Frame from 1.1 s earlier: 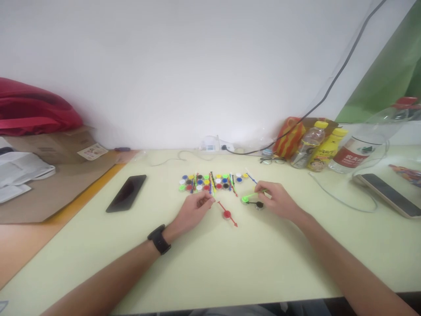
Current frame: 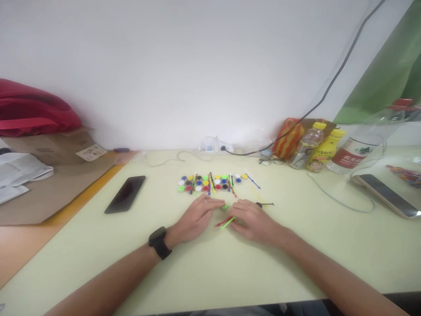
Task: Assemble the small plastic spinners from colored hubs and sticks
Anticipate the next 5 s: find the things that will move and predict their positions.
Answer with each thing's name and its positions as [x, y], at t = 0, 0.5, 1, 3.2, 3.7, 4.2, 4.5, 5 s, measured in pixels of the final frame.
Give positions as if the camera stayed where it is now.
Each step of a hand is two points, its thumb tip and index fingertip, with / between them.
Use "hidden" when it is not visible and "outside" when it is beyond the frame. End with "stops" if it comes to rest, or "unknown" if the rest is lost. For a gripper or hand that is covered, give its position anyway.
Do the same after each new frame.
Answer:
green plastic stick: [228, 223] [265, 193] [262, 189] [237, 198] [232, 205] [229, 213] stops
red plastic spinner: [228, 220] [266, 205] stops
left hand: [213, 210]/[228, 206] [213, 216]/[227, 211] [220, 217]/[229, 212] unknown
right hand: [233, 224]/[229, 224] [263, 195]/[263, 195] [263, 191]/[260, 192] [245, 199]/[239, 199] [234, 210]/[234, 205] [232, 213]/[232, 215] [234, 212]/[233, 214] [236, 204]/[234, 198]

